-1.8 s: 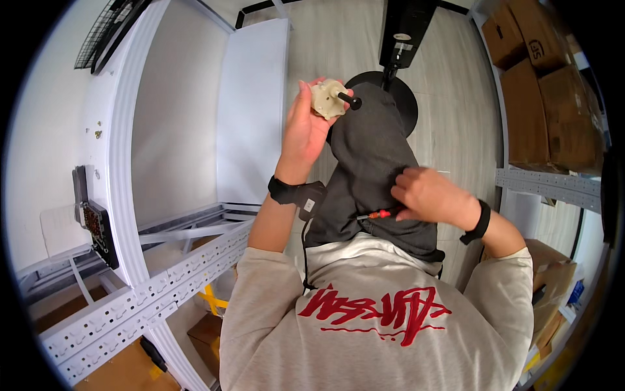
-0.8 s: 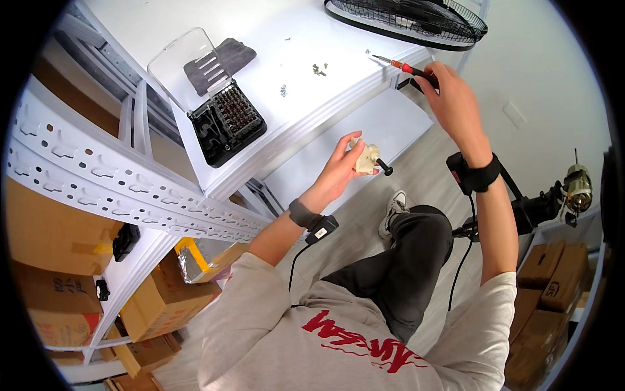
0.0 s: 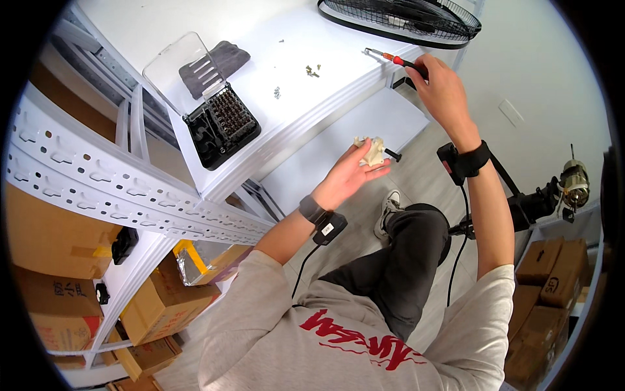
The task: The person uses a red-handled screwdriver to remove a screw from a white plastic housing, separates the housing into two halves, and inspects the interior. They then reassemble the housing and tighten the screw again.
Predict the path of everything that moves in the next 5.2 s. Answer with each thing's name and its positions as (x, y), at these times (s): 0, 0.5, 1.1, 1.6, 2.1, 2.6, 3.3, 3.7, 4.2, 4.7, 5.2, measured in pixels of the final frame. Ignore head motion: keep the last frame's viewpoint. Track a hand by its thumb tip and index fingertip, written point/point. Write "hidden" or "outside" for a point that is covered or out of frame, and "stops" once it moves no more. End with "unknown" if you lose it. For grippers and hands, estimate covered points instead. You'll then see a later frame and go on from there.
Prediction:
red and black screwdriver: (402, 63) (403, 65) (431, 150) (455, 218) (456, 279) (453, 290) (453, 291) (452, 299) (458, 287) (460, 286) (462, 293)
white plastic gearbox housing: (373, 152) (377, 138) (390, 122) (446, 175) (468, 235) (473, 252) (470, 248) (468, 250) (460, 253) stops
small metal screw: (366, 51) (366, 52) (396, 131) (438, 197) hidden hidden hidden hidden hidden hidden hidden
left hand: (367, 139)/(376, 145) (368, 128)/(377, 128) (380, 114)/(391, 115) (439, 166)/(446, 172) (463, 221)/(463, 231) (473, 241)/(466, 247) (470, 236)/(463, 244) (468, 237)/(465, 247) (459, 238)/(460, 250) (461, 248)/(460, 257) (457, 255)/(462, 252)
right hand: (411, 69)/(422, 68) (412, 72)/(423, 71) (439, 161)/(448, 157) (461, 230)/(469, 227) (454, 291)/(462, 288) (453, 305)/(457, 298) (451, 303)/(457, 300) (450, 309)/(458, 309) (455, 300)/(463, 299) (457, 298)/(465, 296) (461, 305)/(468, 303)

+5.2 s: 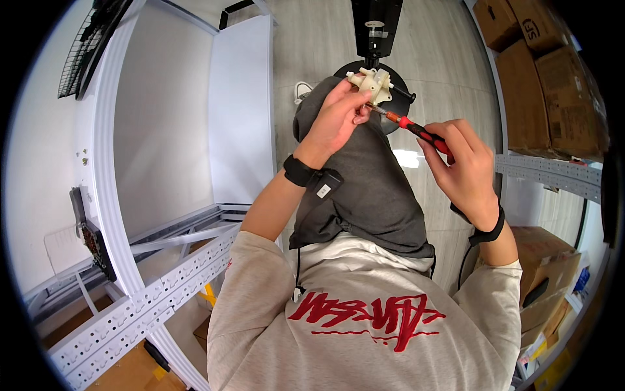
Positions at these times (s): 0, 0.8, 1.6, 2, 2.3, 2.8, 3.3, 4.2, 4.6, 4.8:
red and black screwdriver: (412, 127) (413, 130) (414, 125) (414, 123) (413, 125) (434, 117) (428, 113) stops
left hand: (364, 90)/(369, 81) (356, 102)/(363, 77) (356, 105)/(365, 79) (353, 102)/(365, 78) (346, 91)/(363, 79) (350, 83)/(359, 79) (346, 79)/(362, 78) (351, 83)/(361, 79) (353, 83)/(361, 79) unknown
right hand: (430, 141)/(433, 132) (429, 143)/(433, 134) (428, 138)/(433, 127) (426, 135)/(431, 123) (424, 137)/(431, 126) (445, 133)/(453, 123) (438, 129)/(447, 118) (438, 126)/(443, 119) (438, 126)/(447, 117) (439, 125)/(447, 115)

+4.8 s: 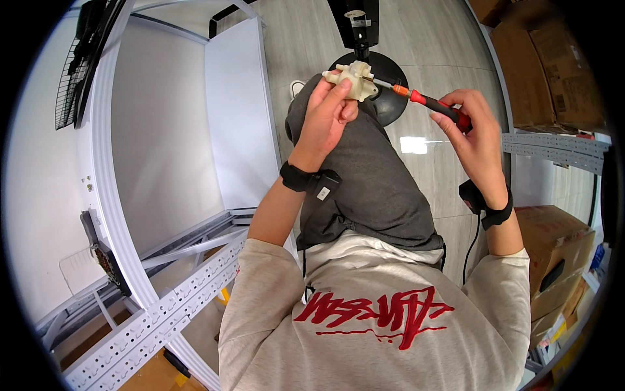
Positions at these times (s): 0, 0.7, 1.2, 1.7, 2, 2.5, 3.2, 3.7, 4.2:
red and black screwdriver: (425, 100) (423, 97) (425, 95) (424, 95) (424, 98) (424, 96) (418, 97) (420, 109) (401, 116)
white plastic gearbox housing: (355, 80) (352, 78) (353, 78) (352, 77) (353, 77) (351, 76) (348, 76) (343, 72) (329, 67)
right hand: (437, 113)/(445, 101) (449, 113)/(451, 102) (451, 102)/(452, 106) (454, 101)/(453, 109) (447, 112)/(452, 111) (447, 106)/(453, 110) (445, 117)/(452, 116) (447, 130)/(457, 120) (430, 136)/(440, 123)

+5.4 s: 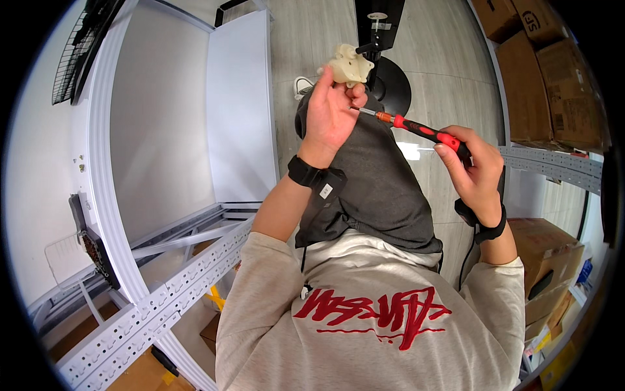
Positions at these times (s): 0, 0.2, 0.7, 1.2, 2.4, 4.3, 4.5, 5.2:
red and black screwdriver: (410, 125) (421, 114) (426, 113) (424, 114) (427, 112) (427, 114) (425, 114) (421, 114)
white plastic gearbox housing: (349, 65) (354, 70) (358, 70) (360, 71) (358, 70) (353, 74) stops
left hand: (325, 66)/(346, 61) (341, 78)/(348, 67) (359, 91)/(354, 66) (359, 89)/(355, 65) (363, 96)/(353, 63) (336, 76)/(352, 67) (341, 77)/(355, 68) (327, 71)/(355, 68)
right hand: (436, 145)/(447, 134) (449, 135)/(458, 124) (453, 132)/(462, 123) (452, 133)/(460, 124) (457, 128)/(463, 119) (455, 133)/(463, 124) (452, 133)/(460, 124) (447, 134)/(454, 124)

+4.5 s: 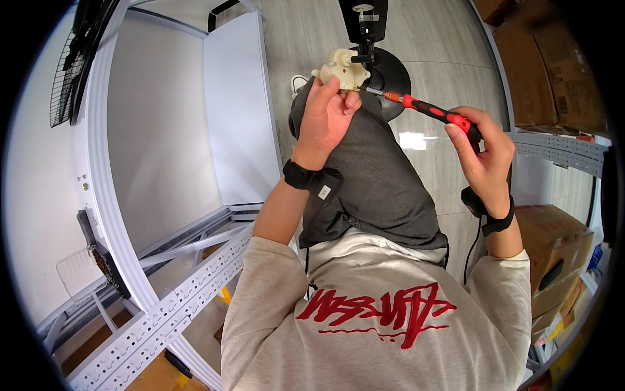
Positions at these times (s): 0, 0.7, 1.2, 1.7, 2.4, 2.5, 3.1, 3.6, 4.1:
red and black screwdriver: (418, 106) (414, 106) (415, 102) (417, 102) (417, 102) (418, 100) (426, 95) stops
white plastic gearbox housing: (344, 70) (342, 71) (343, 70) (347, 70) (349, 69) (349, 68) (359, 62) stops
left hand: (328, 75)/(343, 64) (314, 70)/(343, 64) (319, 67)/(344, 63) (331, 69)/(343, 61) (334, 69)/(346, 62) (335, 68)/(347, 61) (347, 61)/(357, 56) stops
right hand: (448, 124)/(456, 114) (443, 125)/(450, 114) (445, 122)/(449, 116) (445, 117)/(449, 116) (444, 117)/(448, 113) (445, 115)/(449, 113) (450, 103)/(450, 112) (447, 108)/(448, 110) (446, 112)/(452, 116)

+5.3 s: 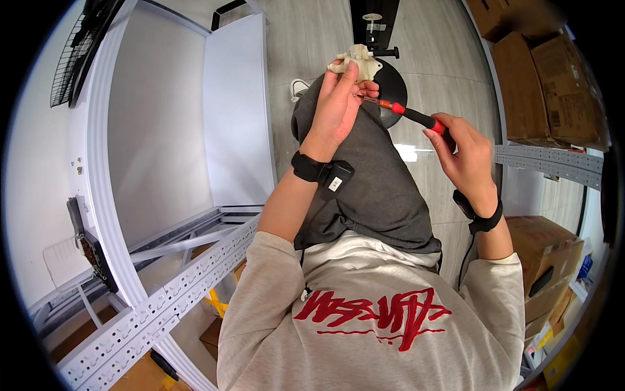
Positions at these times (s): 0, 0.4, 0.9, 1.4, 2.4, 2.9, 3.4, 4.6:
red and black screwdriver: (408, 112) (416, 110) (425, 108) (424, 110) (426, 110) (428, 110) (427, 110) (434, 113)
left hand: (348, 64)/(357, 58) (353, 67)/(356, 59) (366, 84)/(353, 58) (364, 84)/(349, 57) (364, 87)/(353, 61) (367, 90)/(354, 59) (361, 86)/(352, 62) (348, 80)/(347, 60)
right hand: (431, 131)/(439, 119) (441, 131)/(448, 120) (449, 129)/(457, 119) (448, 131)/(456, 121) unknown

